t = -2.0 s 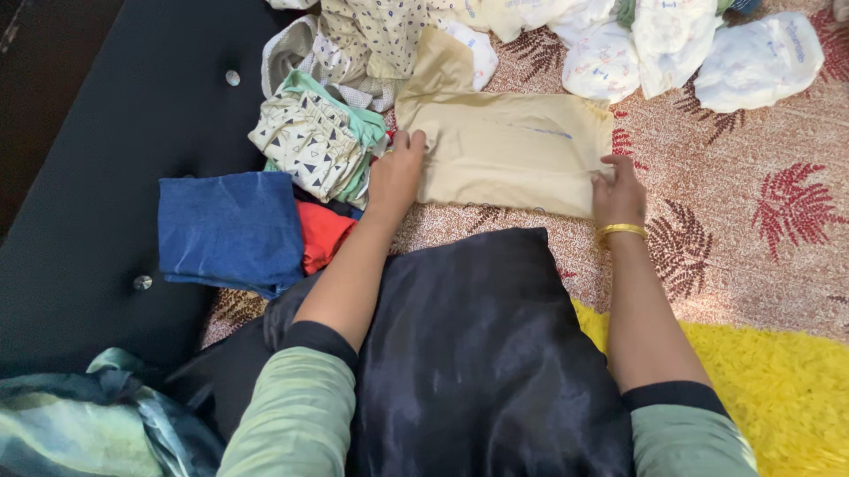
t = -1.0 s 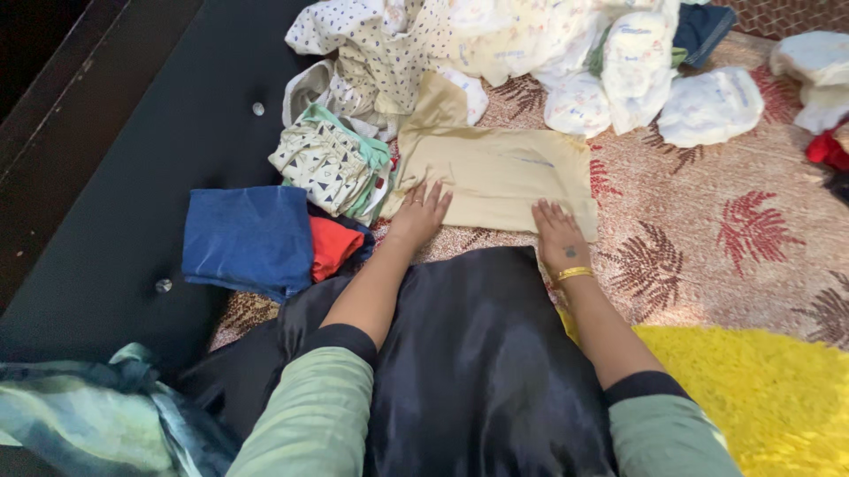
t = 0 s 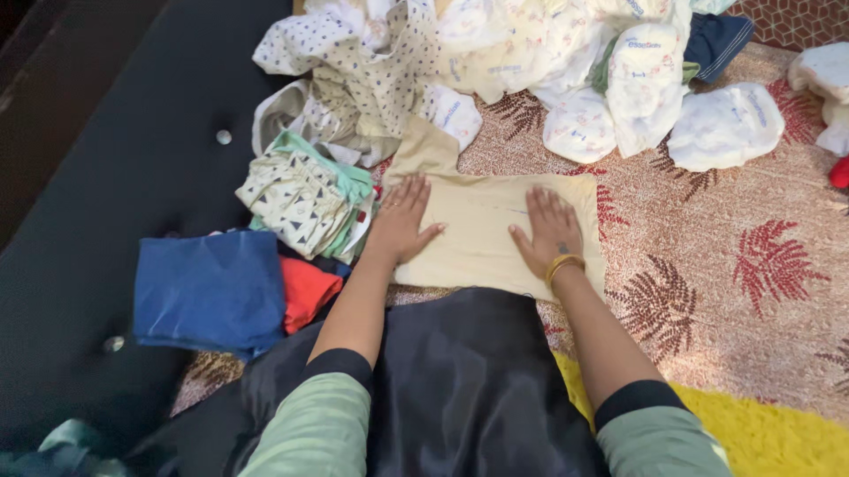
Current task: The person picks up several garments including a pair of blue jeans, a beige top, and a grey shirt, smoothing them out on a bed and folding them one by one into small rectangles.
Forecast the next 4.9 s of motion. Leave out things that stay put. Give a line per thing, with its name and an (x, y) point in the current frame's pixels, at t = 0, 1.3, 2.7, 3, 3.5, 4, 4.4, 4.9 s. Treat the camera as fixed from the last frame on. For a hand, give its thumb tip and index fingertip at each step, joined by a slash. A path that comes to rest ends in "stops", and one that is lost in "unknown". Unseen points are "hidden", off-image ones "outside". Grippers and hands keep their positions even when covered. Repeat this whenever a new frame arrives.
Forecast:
beige top: (486, 228) (500, 255) (487, 257) (490, 258) (489, 248) (496, 256) (481, 253) (447, 255)
left hand: (442, 225)/(424, 178) (430, 233)/(428, 234) (408, 224)/(404, 214) (403, 218)/(405, 213) (486, 276)/(491, 236) (460, 273)/(445, 221) (468, 316)/(469, 273) (453, 310)/(451, 268)
right hand: (512, 226)/(529, 189) (574, 239)/(568, 240) (577, 237)/(606, 227) (590, 233)/(604, 237) (503, 229)/(502, 208) (578, 237)/(615, 216) (564, 240)/(586, 225) (484, 246)/(500, 216)

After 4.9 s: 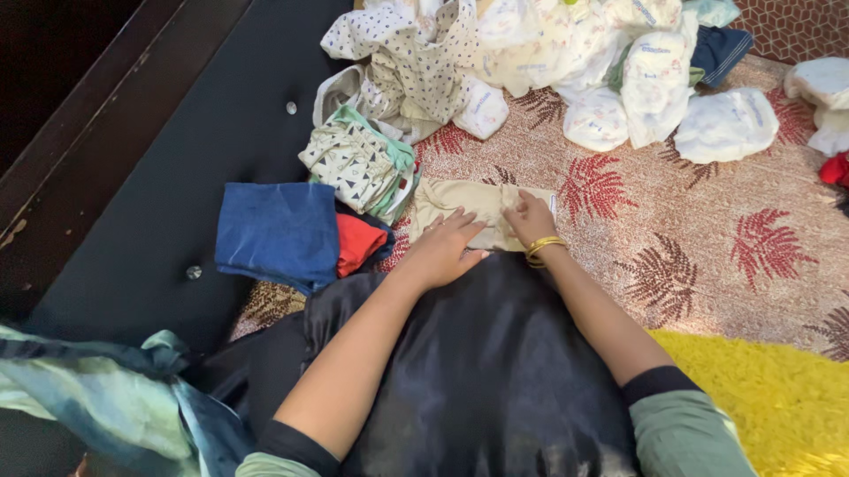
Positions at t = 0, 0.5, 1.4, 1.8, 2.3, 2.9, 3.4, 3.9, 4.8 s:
beige top: (478, 212) (477, 206) (448, 210) (454, 197) (443, 146) (352, 136) (359, 139) stops
left hand: (483, 255)/(483, 220) (483, 254)/(479, 219) (473, 265)/(451, 243) (481, 270)/(468, 260) (480, 262)/(469, 254) (474, 262)/(474, 254) (477, 246)/(460, 216) (457, 155)/(414, 109) (459, 179)/(430, 112)
right hand: (507, 214)/(523, 189) (490, 231)/(497, 195) (441, 192)/(459, 171) (416, 212)/(442, 177) (435, 119)/(472, 124) (377, 159)/(391, 158) (453, 112)/(452, 125) outside (484, 157)/(480, 152)

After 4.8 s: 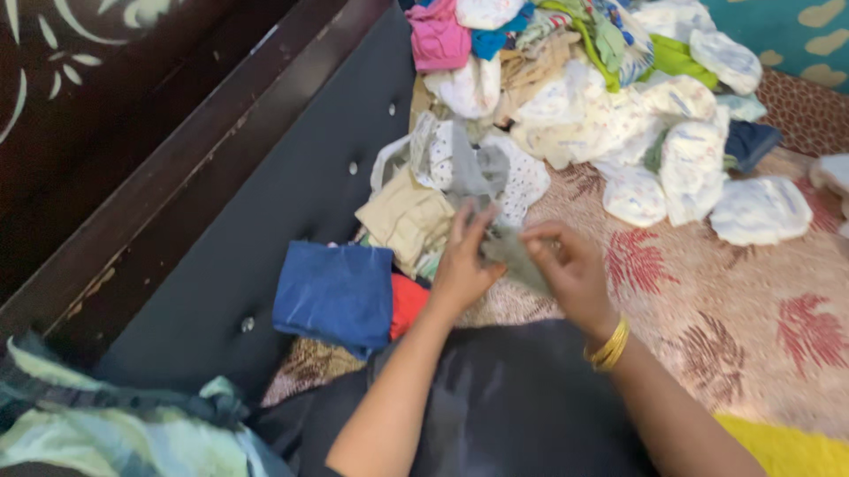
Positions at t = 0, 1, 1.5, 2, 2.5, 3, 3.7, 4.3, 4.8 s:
grey long-sleeved shirt: (501, 238) (586, 272) (568, 264) (561, 273) (571, 270) (571, 265) (572, 283) (571, 235) (565, 238)
white garment with small dark print: (458, 156) (458, 156) (458, 156) (458, 156) (443, 147) (457, 116) (424, 126) stops
left hand: (498, 259)/(474, 197) (533, 233)/(529, 238) (495, 241)/(500, 230) (485, 237)/(486, 239) (449, 162)/(452, 141) (445, 111)/(443, 96) (502, 205)/(493, 199) (521, 174)/(510, 147) (502, 295)/(514, 275)
right hand: (530, 245)/(525, 239) (666, 233)/(671, 210) (511, 327)/(494, 278) (558, 295)/(559, 270) (547, 294)/(548, 273) (546, 274)/(545, 257) (659, 258)/(663, 269) (663, 208)/(656, 211) (625, 301)/(644, 301)

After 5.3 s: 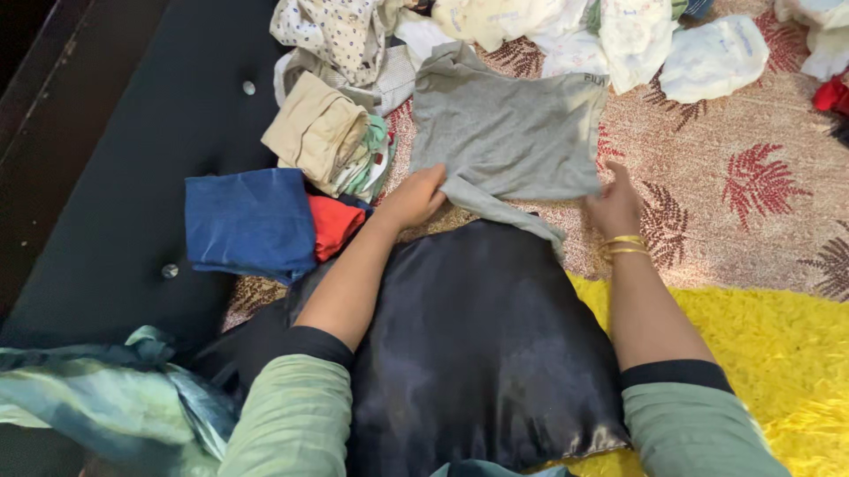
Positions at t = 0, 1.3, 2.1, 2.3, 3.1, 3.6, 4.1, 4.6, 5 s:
grey long-sleeved shirt: (507, 135) (512, 165) (506, 133) (508, 136) (505, 147) (505, 143) (516, 117) (546, 91) (513, 161)
left hand: (445, 193)/(440, 178) (448, 81)/(430, 73) (425, 114)/(417, 99) (417, 114)/(418, 108) (433, 123)/(444, 109) (446, 72)/(432, 34) (431, 38)/(422, 40) (380, 55)/(363, 46) (411, 53)/(408, 35)
right hand: (583, 203)/(602, 168) (599, 114)/(599, 121) (610, 154)/(612, 164) (572, 201)/(590, 203) (600, 214)/(601, 214) (596, 121)/(612, 108) (673, 64)/(672, 69) (771, 57)/(802, 42) (635, 107)/(643, 104)

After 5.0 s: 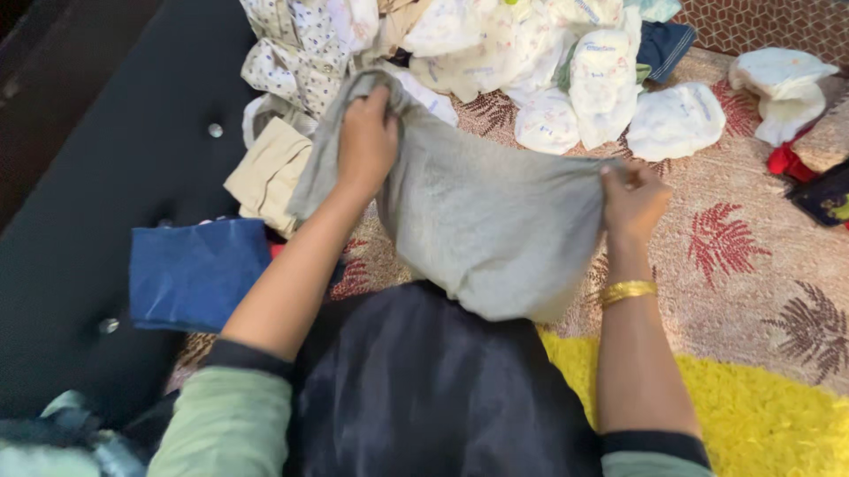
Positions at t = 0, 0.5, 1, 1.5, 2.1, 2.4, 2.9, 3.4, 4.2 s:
grey long-sleeved shirt: (491, 219) (485, 176) (480, 169) (474, 182) (474, 203) (478, 204) (478, 185) (471, 179) (481, 183)
left hand: (388, 111)/(386, 93) (423, 135)/(410, 102) (414, 200)/(397, 197) (379, 217)/(358, 197) (375, 220)/(376, 217) (412, 174)/(400, 154) (388, 116)/(382, 109) (422, 142)/(422, 117) (438, 196)/(428, 155)
right hand: (608, 170)/(615, 168) (579, 170)/(585, 175) (527, 243)/(538, 249) (542, 248)/(548, 245) (584, 261)/(603, 258) (570, 204)/(576, 196) (604, 139)/(600, 141) (541, 170)/(552, 172) (573, 247)/(578, 252)

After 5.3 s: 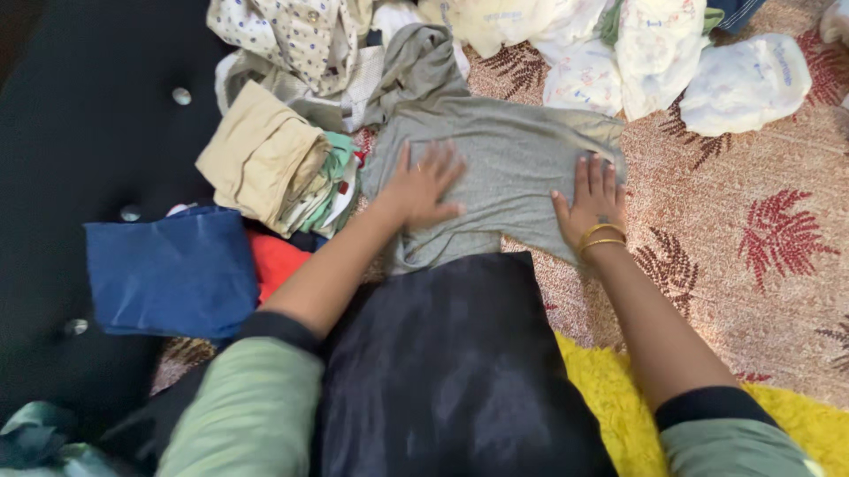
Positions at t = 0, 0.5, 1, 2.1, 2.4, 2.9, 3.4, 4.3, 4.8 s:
grey long-sleeved shirt: (497, 172) (484, 164) (491, 152) (488, 180) (485, 183) (479, 181) (478, 185) (486, 185) (476, 180)
left hand: (461, 210)/(460, 157) (405, 233)/(414, 218) (407, 133)/(389, 125) (379, 170)/(374, 153) (386, 174)/(383, 155) (396, 174)/(387, 159) (397, 195)/(387, 166) (392, 220)/(398, 196) (452, 224)/(448, 180)
right hand: (554, 190)/(586, 154) (556, 242)/(555, 224) (573, 187)/(588, 181) (599, 195)/(602, 201) (588, 217)/(600, 227) (531, 198)/(545, 197) (557, 161)/(565, 161) (598, 213)/(590, 216) (494, 224)/(512, 184)

